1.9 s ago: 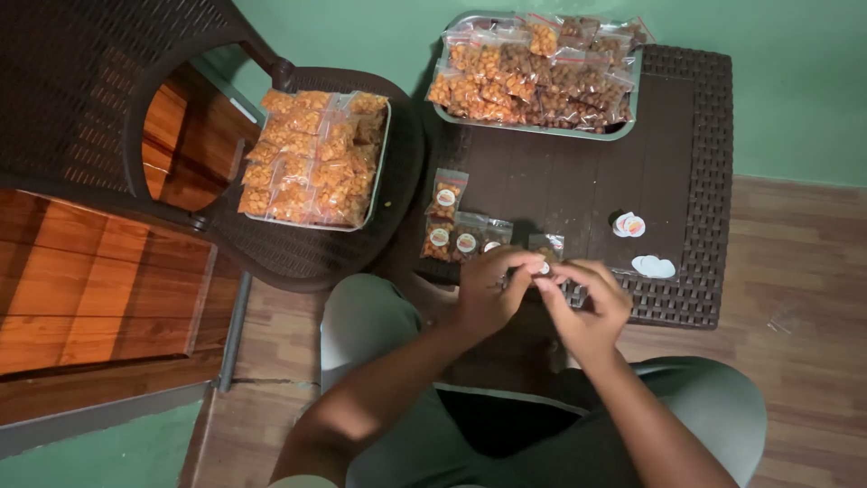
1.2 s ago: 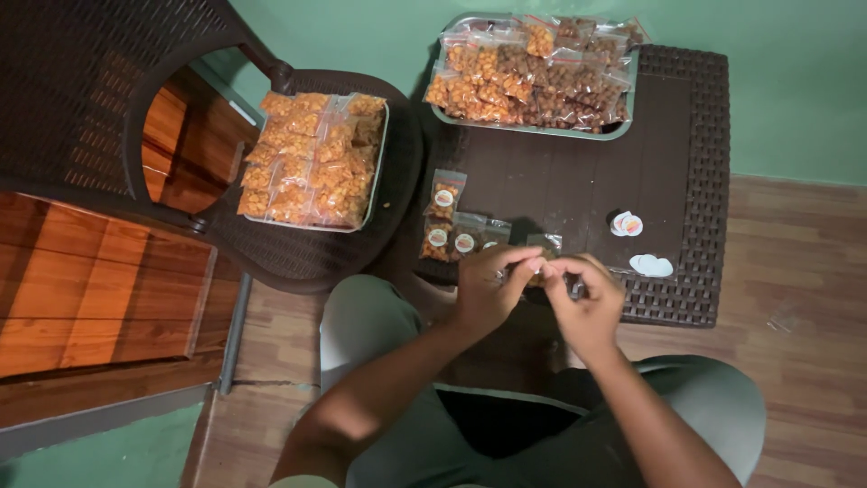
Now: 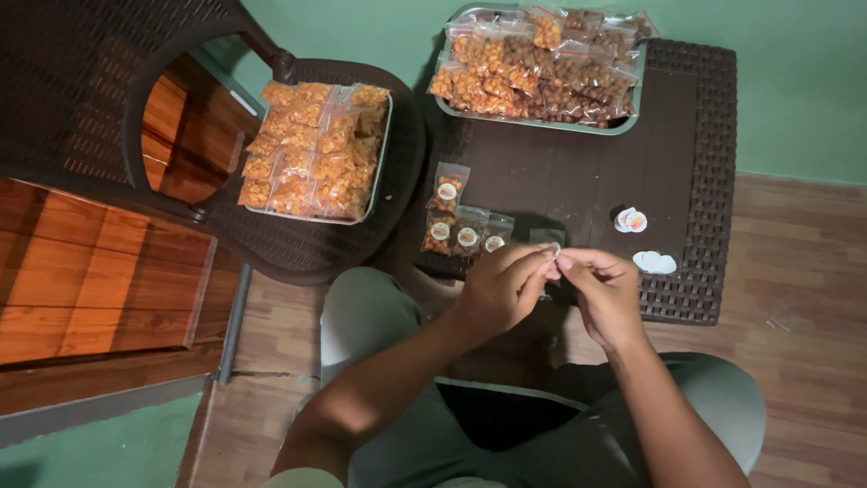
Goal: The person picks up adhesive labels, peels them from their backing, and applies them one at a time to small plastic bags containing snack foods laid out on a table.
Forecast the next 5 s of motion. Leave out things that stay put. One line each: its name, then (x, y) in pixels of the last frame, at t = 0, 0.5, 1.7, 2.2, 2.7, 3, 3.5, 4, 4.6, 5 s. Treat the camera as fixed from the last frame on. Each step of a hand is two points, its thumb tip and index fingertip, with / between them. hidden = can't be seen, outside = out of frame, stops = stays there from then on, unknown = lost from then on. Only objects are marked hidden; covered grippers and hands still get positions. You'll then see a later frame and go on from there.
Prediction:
round printed sticker: (554, 251) (559, 282) stops
left hand: (551, 261)/(555, 250) (550, 281)/(554, 277) (544, 295)/(558, 289) stops
right hand: (555, 257)/(554, 249) (560, 290)/(574, 321) (567, 301)/(577, 334) (567, 300)/(577, 325) (566, 296)/(575, 332) (563, 301)/(577, 336) (566, 299)/(579, 335) (564, 301)/(579, 334) (569, 297)/(580, 331) (571, 302)/(577, 319)

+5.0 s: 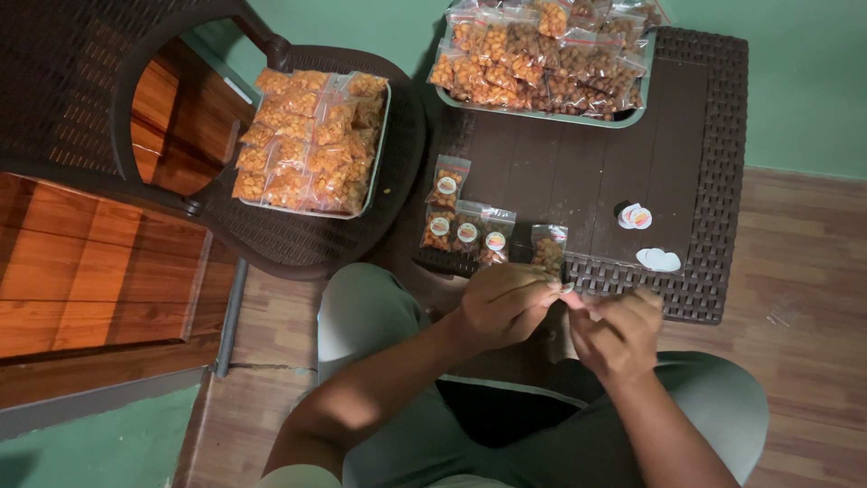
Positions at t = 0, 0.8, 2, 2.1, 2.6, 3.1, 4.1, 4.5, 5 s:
round printed sticker: (566, 287) (567, 289) (559, 290) (558, 292) (555, 264) (546, 248) (553, 256) stops
white round sticker backing: hidden hidden hidden hidden (562, 264) (585, 243) (649, 260) stops
left hand: (552, 295)/(561, 286) (554, 300)/(562, 291) (561, 287)/(567, 274) (560, 287)/(564, 275) (549, 266)/(548, 260) (537, 248)/(536, 238) (540, 257)/(545, 248) stops
right hand: (576, 303)/(581, 321) (576, 292)/(575, 299) (559, 283)/(566, 282) (557, 281)/(567, 282) (559, 264)/(567, 268) (589, 240)/(589, 249) (688, 256)/(675, 253) (582, 259)/(579, 247) (568, 265)/(558, 262)

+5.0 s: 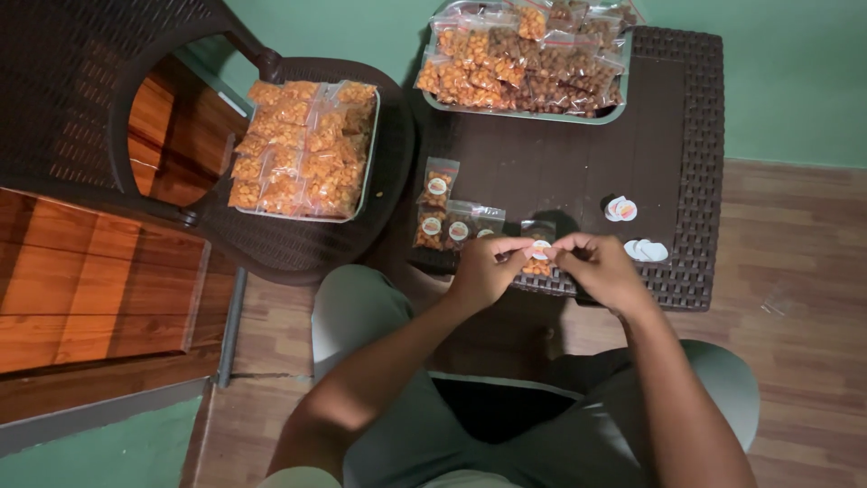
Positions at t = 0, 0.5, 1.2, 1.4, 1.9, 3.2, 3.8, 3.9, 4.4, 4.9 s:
left hand: (530, 252)/(534, 242) (531, 246)/(529, 236) (532, 252)/(530, 250) (530, 254)/(526, 252) (528, 251)/(525, 251) (531, 256)/(532, 262) (538, 268)/(530, 239) (539, 272)/(532, 249) (543, 289)/(530, 248) (538, 285)/(527, 238)
right hand: (553, 256)/(544, 253) (553, 250)/(545, 250) (552, 258)/(550, 259) (553, 261)/(548, 260) (555, 258)/(551, 258) (548, 263)/(546, 248) (547, 266)/(548, 251) (549, 269)/(546, 256) (551, 286)/(548, 269) (550, 282)/(545, 270)

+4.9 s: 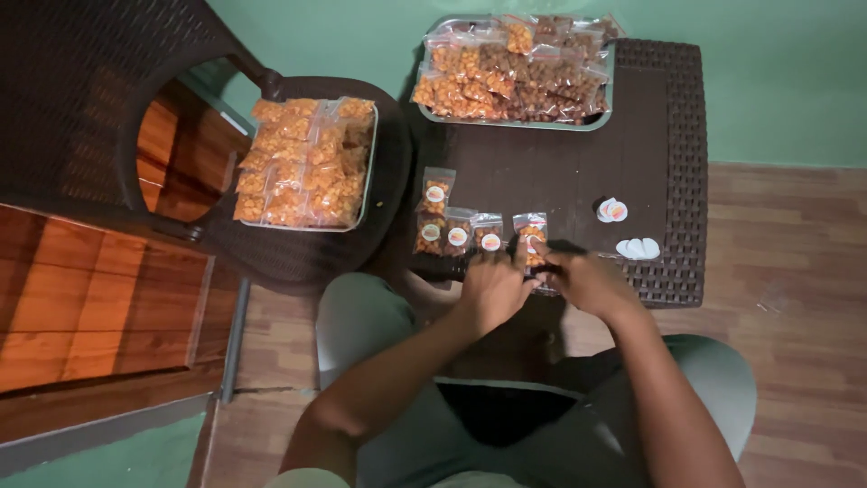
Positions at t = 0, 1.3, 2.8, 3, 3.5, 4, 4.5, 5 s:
round printed sticker: (535, 247) (517, 234) (443, 193) (447, 194) (452, 196) stops
small bag of orange snacks: (532, 241) (515, 230) (442, 190) (447, 190) (450, 191) stops
left hand: (533, 285)/(521, 240) (415, 210)/(415, 199) (414, 199)/(415, 184) (416, 200)/(418, 188) (414, 200)/(416, 191) (422, 200)/(421, 191) (447, 182)/(444, 176) (418, 156)/(414, 155)
right hand: (545, 280)/(540, 269) (512, 252)/(517, 223) (434, 204)/(444, 196) (439, 209)/(446, 195) (450, 206)/(451, 196) (469, 190)/(462, 168) (586, 206)/(588, 203) (541, 207)/(544, 198)

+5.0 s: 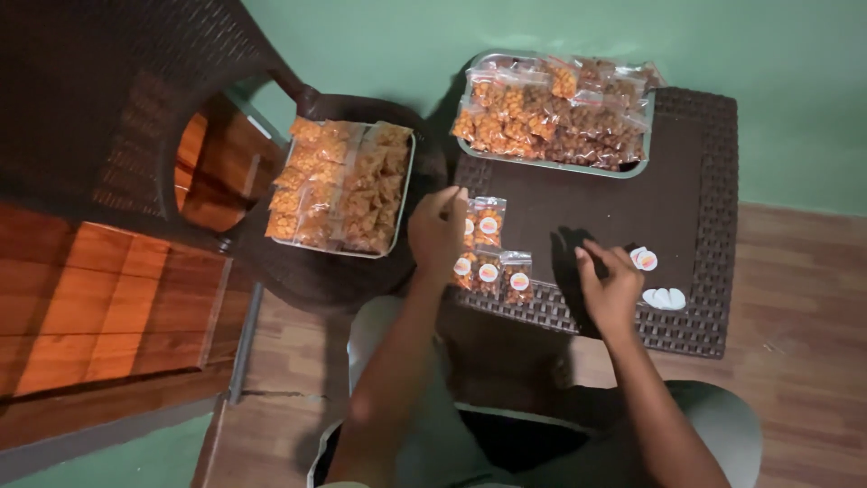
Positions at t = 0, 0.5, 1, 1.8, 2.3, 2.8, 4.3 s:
small bag of brown snacks: hidden (570, 137) (569, 133) (581, 202) (580, 299) (584, 293) (590, 292)
left hand: (464, 194)/(459, 192) (542, 150)/(536, 146) (555, 130)/(552, 127) (581, 196)/(574, 196) (574, 296)/(566, 278) (575, 282)/(565, 276) (571, 286)/(574, 276)
right hand: (580, 253)/(584, 245) (588, 170)/(594, 168) (588, 127)/(585, 114) (602, 229)/(594, 211) (582, 309)/(598, 285) (579, 302)/(588, 284) (638, 259)/(666, 256)

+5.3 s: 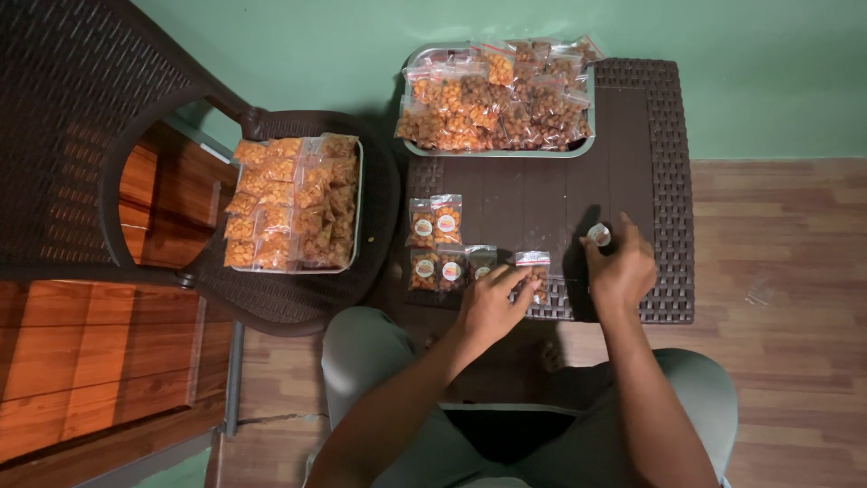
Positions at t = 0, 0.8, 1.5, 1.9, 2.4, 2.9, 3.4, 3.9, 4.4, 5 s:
round printed sticker: (599, 235) (599, 234) (530, 267) (526, 270) (533, 268) (531, 271) (530, 270) (533, 270) stops
left hand: (534, 285)/(534, 271) (535, 284)/(532, 269) (525, 261)/(523, 257) (521, 261)/(522, 258) (527, 268)/(528, 257) (524, 268)/(527, 258) (524, 267)/(524, 255) (534, 279)/(529, 257) (536, 277)/(532, 258) (533, 276)/(541, 269)
right hand: (584, 245)/(623, 218) (593, 244)/(622, 220) (523, 277)/(543, 255) (517, 283)/(538, 255) (531, 273)/(542, 258) (534, 274)/(538, 262) (533, 273)/(533, 267) (542, 270)/(538, 270) stops

